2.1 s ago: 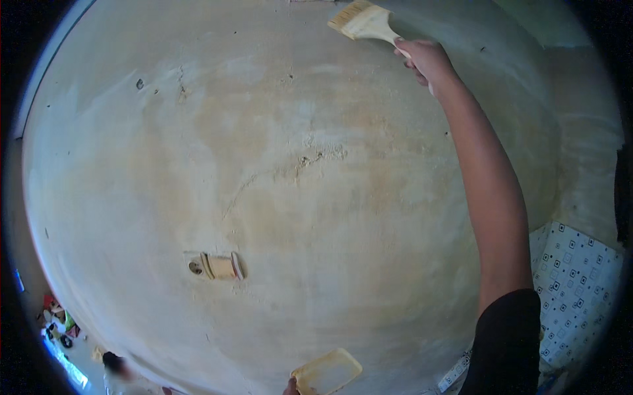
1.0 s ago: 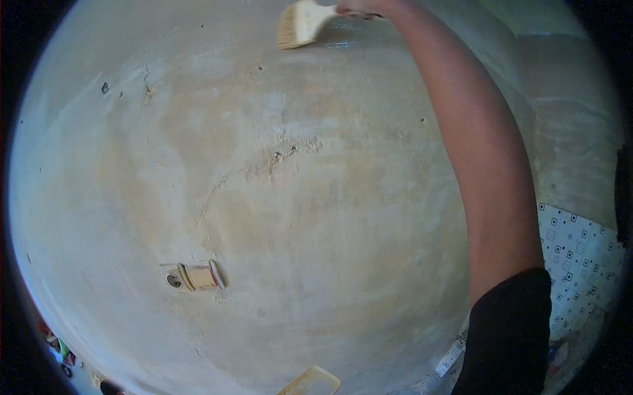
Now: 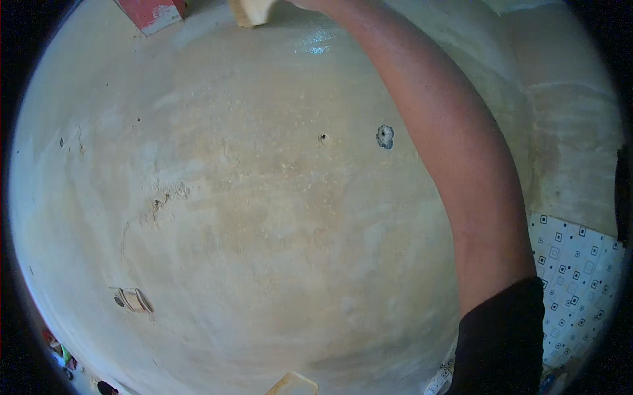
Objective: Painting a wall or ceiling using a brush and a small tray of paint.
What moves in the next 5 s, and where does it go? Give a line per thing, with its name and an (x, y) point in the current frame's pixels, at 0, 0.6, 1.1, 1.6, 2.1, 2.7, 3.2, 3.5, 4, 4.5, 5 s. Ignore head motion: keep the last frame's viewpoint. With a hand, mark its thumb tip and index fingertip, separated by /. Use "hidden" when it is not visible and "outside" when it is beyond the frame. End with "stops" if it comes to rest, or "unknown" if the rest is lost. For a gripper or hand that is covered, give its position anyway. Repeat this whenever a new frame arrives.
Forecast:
wide cream paintbrush: (257, 10) (465, 39) (355, 26) (429, 38) (420, 42) (469, 48) (490, 48) (501, 63) (471, 51) (520, 94) (469, 105)
small plastic paint tray: (294, 386) (318, 382) (332, 377) (342, 379) (385, 316) (419, 188) (439, 152) (436, 152) (442, 145) (445, 160) (455, 204)
left hand: outside outside outside (304, 385)/(320, 388) (345, 316)/(354, 314) (386, 166)/(394, 183) (419, 124)/(416, 147) (418, 125)/(413, 144) (425, 121)/(423, 141) (425, 136)/(420, 151) (428, 189)/(430, 197)
right hand: outside (479, 47)/(488, 47) (403, 21)/(410, 20) (449, 34)/(452, 31) (455, 42)/(463, 41) (486, 49)/(491, 49) (510, 56)/(513, 52) (506, 61)/(511, 57) (492, 53)/(497, 51) (527, 94)/(527, 94) (488, 115)/(492, 109)

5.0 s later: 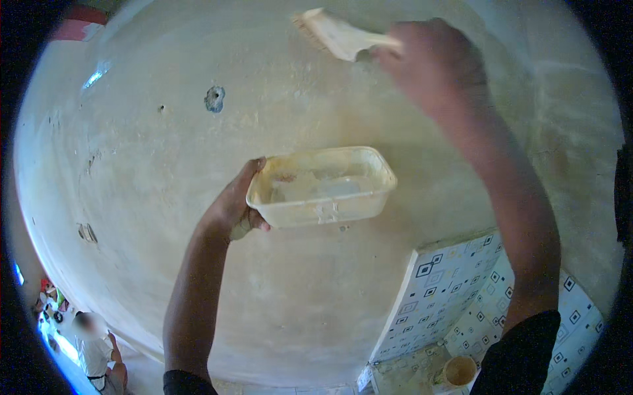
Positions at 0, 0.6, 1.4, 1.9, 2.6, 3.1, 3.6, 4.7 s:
wide cream paintbrush: (343, 39) (368, 113) (207, 213) (345, 209) (262, 250) (354, 257) (232, 276) (343, 260)
small plastic paint tray: (321, 187) (280, 267) (214, 319) (211, 325) (233, 328) (248, 337) (230, 341) (219, 330)
left hand: (259, 160)/(286, 171) (225, 250)/(252, 255) (175, 303)/(192, 308) (175, 311)/(191, 314) (191, 315)/(212, 313) (206, 328)/(223, 329) (189, 331)/(205, 331) (185, 313)/(202, 317)
right hand: (387, 52)/(402, 44) (390, 156)/(404, 156) (221, 262)/(229, 255) (354, 253)/(375, 252) (287, 281)/(299, 278) (361, 294)/(361, 293) (253, 307)/(261, 295) (341, 299)/(359, 290)

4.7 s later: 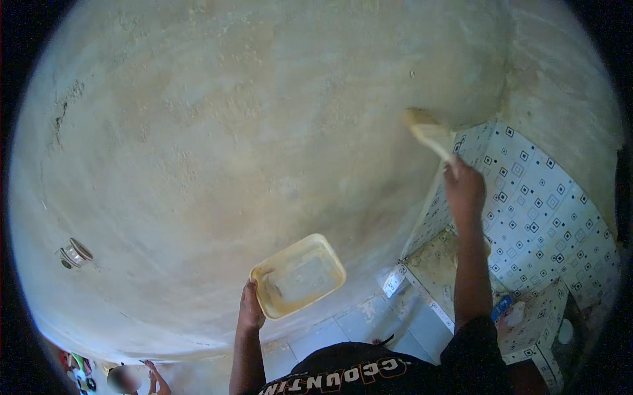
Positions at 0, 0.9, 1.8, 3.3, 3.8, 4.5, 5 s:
wide cream paintbrush: (432, 136) (415, 121) (324, 148) (372, 249) (381, 279) (355, 248) (297, 221)
small plastic paint tray: (298, 276) (311, 269) (271, 298) (335, 273) (351, 267) (340, 290) (271, 272)
left hand: (249, 280)/(267, 274) (264, 278)/(280, 269) (226, 306)/(242, 299) (295, 282)/(295, 268) (311, 292)/(303, 276) (299, 302)/(302, 289) (230, 284)/(244, 274)
right hand: (443, 168)/(450, 159) (446, 147)/(447, 133) (355, 190)/(360, 180) (418, 245)/(417, 229) (421, 260)/(414, 248) (394, 254)/(390, 244) (333, 255)/(335, 246)

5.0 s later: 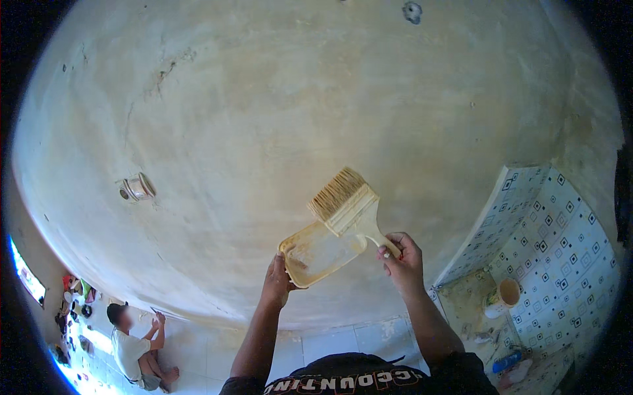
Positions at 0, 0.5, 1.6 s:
wide cream paintbrush: (356, 212) (301, 211) (271, 151)
small plastic paint tray: (318, 253) (276, 246) (280, 253)
left hand: (279, 252)/(293, 249) (237, 240)/(255, 240) (237, 250)/(259, 250)
right hand: (378, 248)/(382, 243) (324, 243)/(334, 236) (310, 168)/(316, 152)

